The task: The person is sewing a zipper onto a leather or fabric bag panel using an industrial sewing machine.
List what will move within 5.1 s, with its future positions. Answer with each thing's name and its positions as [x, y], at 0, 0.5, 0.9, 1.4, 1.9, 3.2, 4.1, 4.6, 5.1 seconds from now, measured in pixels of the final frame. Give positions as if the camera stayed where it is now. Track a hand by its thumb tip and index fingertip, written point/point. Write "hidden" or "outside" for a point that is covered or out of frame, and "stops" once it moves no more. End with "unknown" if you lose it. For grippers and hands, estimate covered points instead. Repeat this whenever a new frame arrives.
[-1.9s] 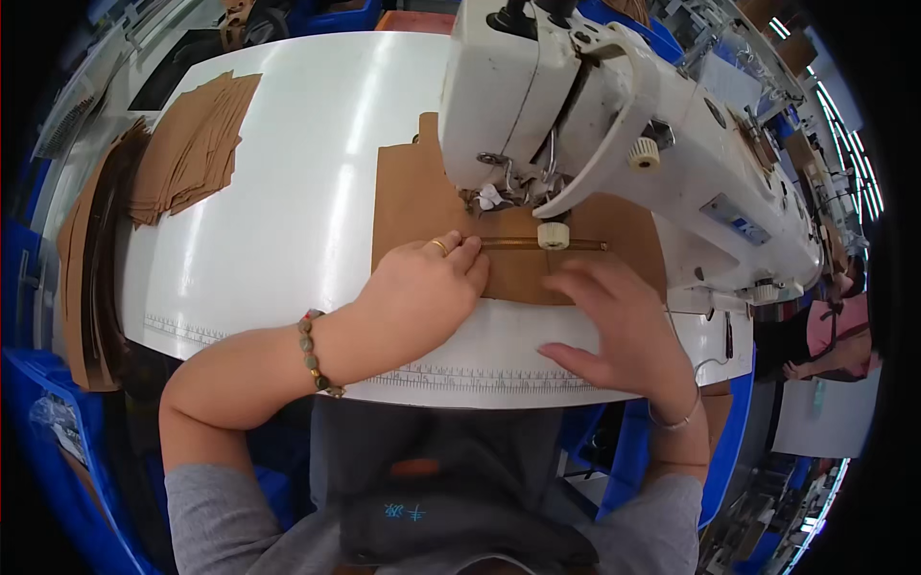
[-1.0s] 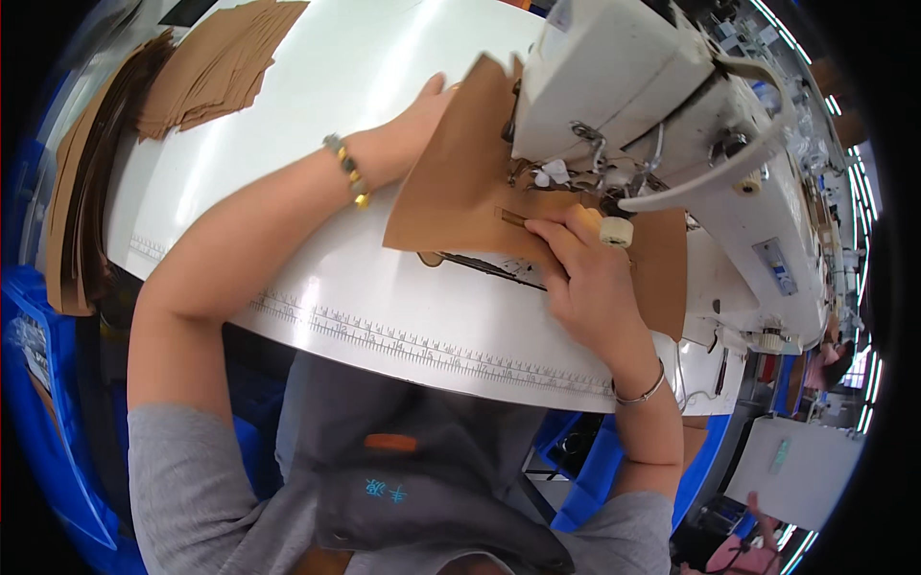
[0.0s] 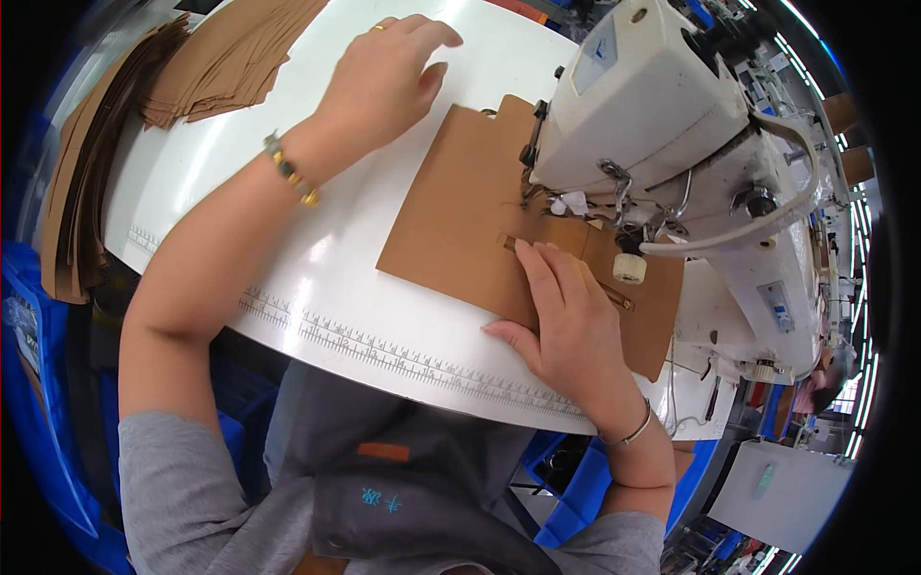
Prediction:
brown leather panel with gold zipper: [540, 241] [562, 244] [560, 244] [561, 238] [557, 235] [564, 239] [585, 248] stops
left hand: [439, 80]/[449, 58] [482, 271]/[510, 220] [490, 265]/[512, 221] [503, 268]/[511, 227] [508, 269]/[516, 227] [500, 267]/[514, 224] [487, 264]/[499, 223] [490, 258]/[500, 220] [493, 252]/[497, 217]
right hand: [495, 324]/[531, 254] [493, 333]/[541, 242] [503, 330]/[549, 231] [848, 337]/[844, 339] [826, 365]/[814, 360] [793, 371]/[792, 360] [521, 262]/[538, 232] [519, 260]/[538, 222] [518, 256]/[538, 217]

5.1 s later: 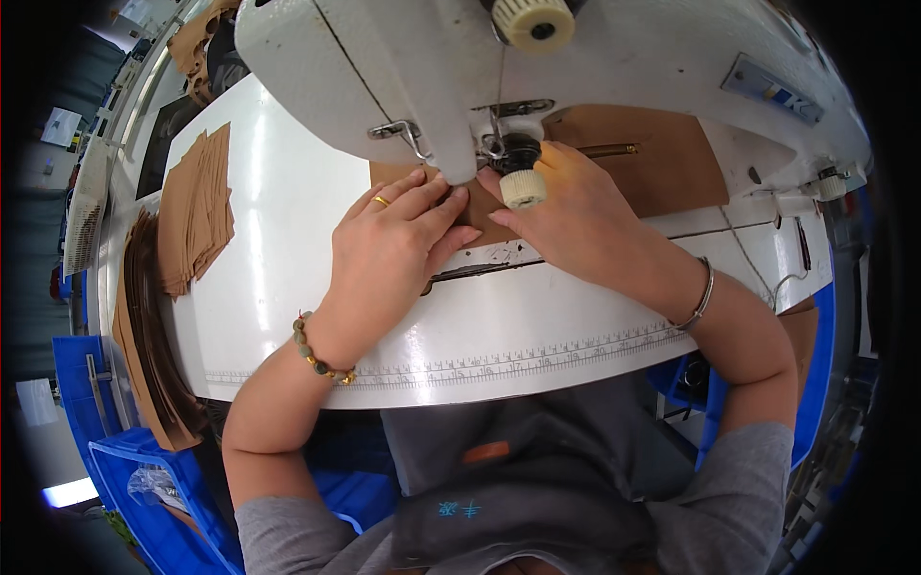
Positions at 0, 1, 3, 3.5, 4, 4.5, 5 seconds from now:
brown leather panel with gold zipper: [554, 167] [560, 166] [535, 292] [535, 294] [533, 286] [533, 281] [523, 279]
left hand: [470, 233]/[453, 201] [466, 223]/[452, 198] [474, 292]/[459, 203] [478, 297]/[465, 208] [479, 288]/[467, 203] [471, 271]/[453, 200] [465, 379]/[473, 356]
right hand: [500, 220]/[492, 175] [502, 220]/[495, 175] [503, 290]/[505, 203] [506, 308]/[496, 205] [507, 295]/[498, 198] [527, 405]/[498, 373] [562, 421]/[522, 377]

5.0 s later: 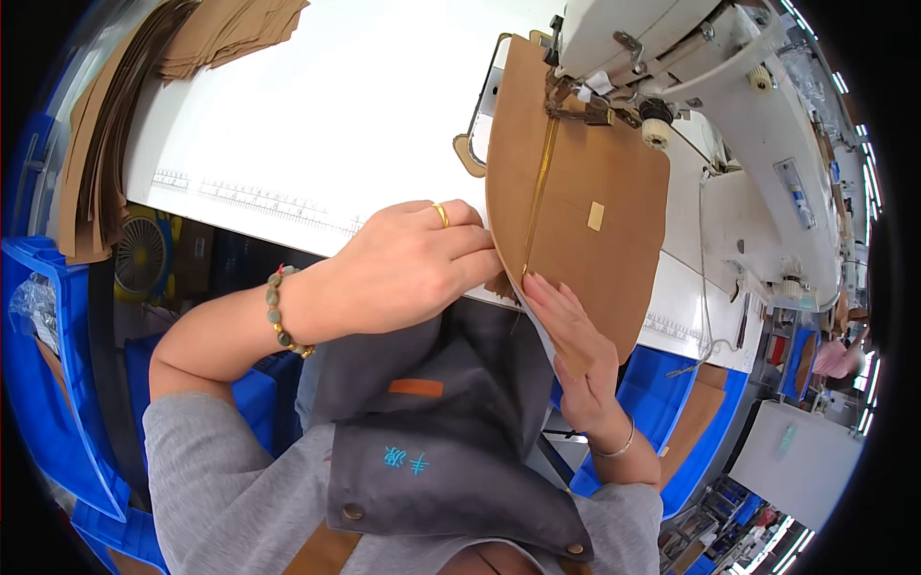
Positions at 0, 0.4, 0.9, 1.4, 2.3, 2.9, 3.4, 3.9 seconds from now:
brown leather panel with gold zipper: [573, 208] [574, 208] [581, 209] [585, 212] [582, 216] [560, 224] [559, 221] [563, 215]
left hand: [468, 277]/[490, 257] [459, 282]/[477, 272] [480, 301]/[484, 280] [483, 309]/[497, 279] [467, 316]/[500, 279] [461, 331]/[492, 294] [411, 251]/[448, 233] [479, 285]/[512, 195]
right hand: [552, 351]/[523, 297] [542, 348]/[518, 296] [689, 276]/[673, 240] [615, 295]/[610, 261] [650, 148]/[641, 142] [616, 249]/[622, 228] [485, 335]/[494, 279] [520, 278]/[547, 214]

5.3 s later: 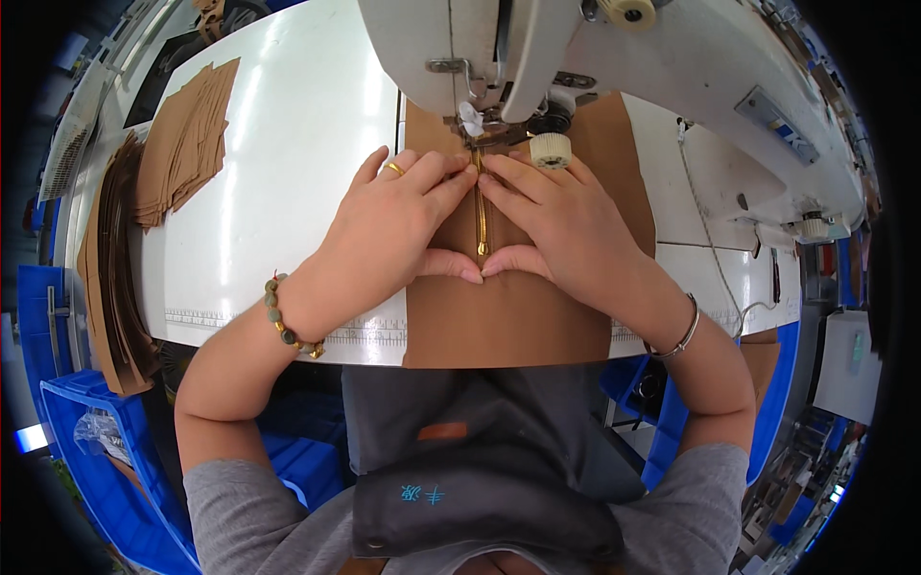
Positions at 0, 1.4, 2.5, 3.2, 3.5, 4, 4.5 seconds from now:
brown leather panel with gold zipper: [515, 208] [514, 173] [511, 154] [510, 153] [511, 152] [511, 150] [554, 202]
left hand: [462, 272]/[468, 169] [463, 249]/[463, 170] [467, 257]/[468, 183] [469, 232]/[468, 159] [468, 230]/[468, 157] [471, 228]/[466, 156] [464, 245]/[465, 173]
right hand: [489, 269]/[489, 185] [496, 241]/[494, 176] [494, 255]/[488, 184] [493, 231]/[494, 173] [493, 229]/[497, 173] [497, 227]/[500, 175] [490, 286]/[491, 235]

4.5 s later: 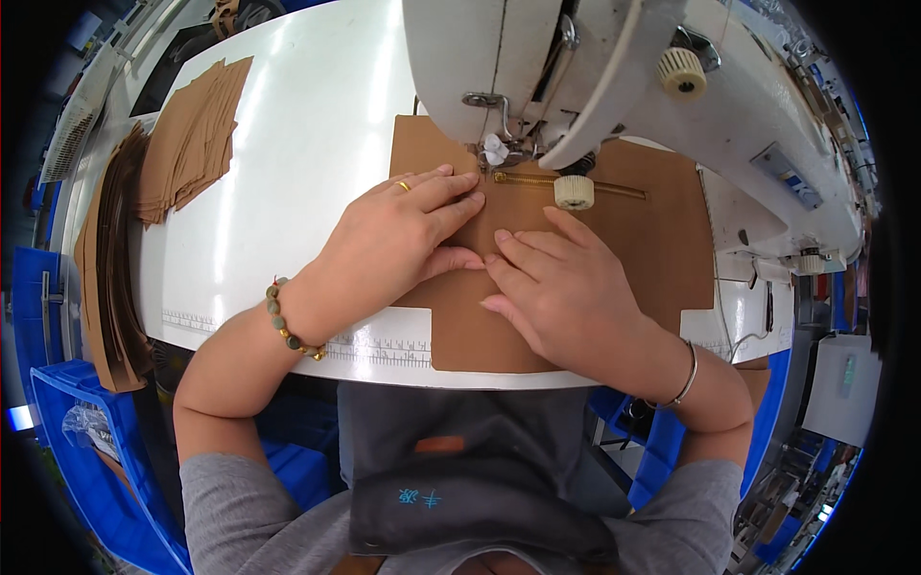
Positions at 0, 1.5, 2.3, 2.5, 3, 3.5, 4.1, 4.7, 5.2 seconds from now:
brown leather panel with gold zipper: [561, 230] [559, 234] [559, 232] [556, 224] [588, 226] [574, 216] [533, 322] [527, 326] [512, 363]
red-handled thread snips: [768, 308] [768, 308] [768, 308] [768, 308] [768, 308] [768, 308] [766, 290] [543, 239] [515, 214]
left hand: [470, 267]/[475, 196] [474, 261]/[476, 180] [478, 259]/[476, 179] [476, 255]/[474, 180] [474, 240]/[496, 195] [464, 257]/[471, 177] [426, 384]/[424, 308] [444, 379]/[444, 312] [431, 412]/[436, 361]
right hand: [494, 309]/[498, 259] [561, 177]/[573, 164] [555, 197]/[593, 208] [516, 254]/[554, 254] [300, 219]/[508, 30] [340, 325]/[336, 237] [765, 297]/[774, 284] [564, 255]/[572, 233] [537, 220]/[540, 200]

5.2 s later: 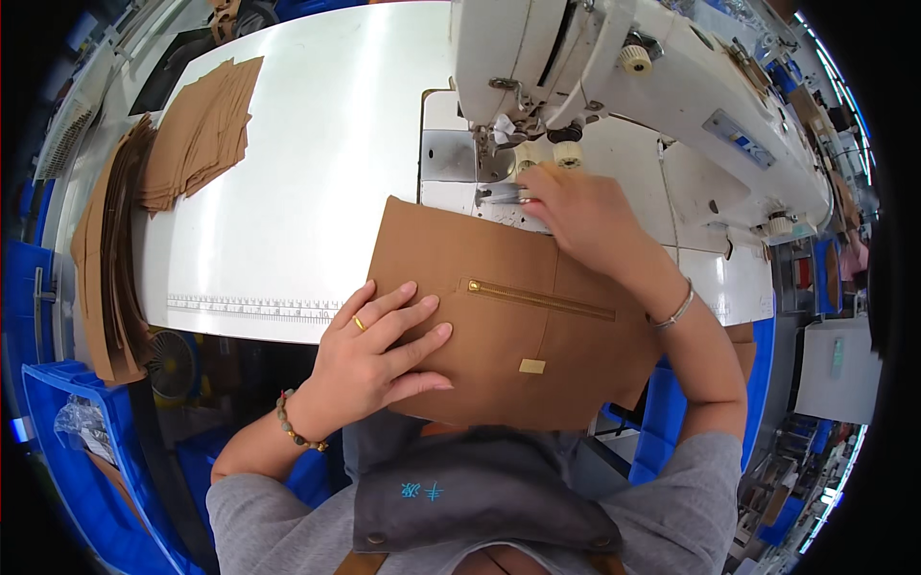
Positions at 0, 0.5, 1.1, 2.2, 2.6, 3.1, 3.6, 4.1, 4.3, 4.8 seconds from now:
brown leather panel with gold zipper: [515, 328] [518, 318] [528, 327] [522, 450] [515, 448] [512, 447] [508, 444] [508, 473] [506, 476] [516, 388]
red-handled thread snips: [511, 194] [701, 250] [756, 305] stops
left hand: [440, 383]/[445, 329] [426, 357]/[429, 327] [468, 344]/[473, 272] [488, 447]/[520, 441] [487, 446]/[516, 441] [488, 445]/[513, 439] [487, 441]/[510, 437] [490, 453]/[525, 439] [478, 468]/[518, 460] [525, 386]/[517, 367]
right hand: [530, 201]/[532, 183] [699, 261]/[703, 243] [619, 319]/[643, 305] [582, 425]/[574, 422] [571, 430]/[565, 426] [567, 426]/[563, 422] [559, 433]/[560, 426] [557, 444]/[556, 470] [549, 448]/[569, 467] [658, 398]/[676, 335]

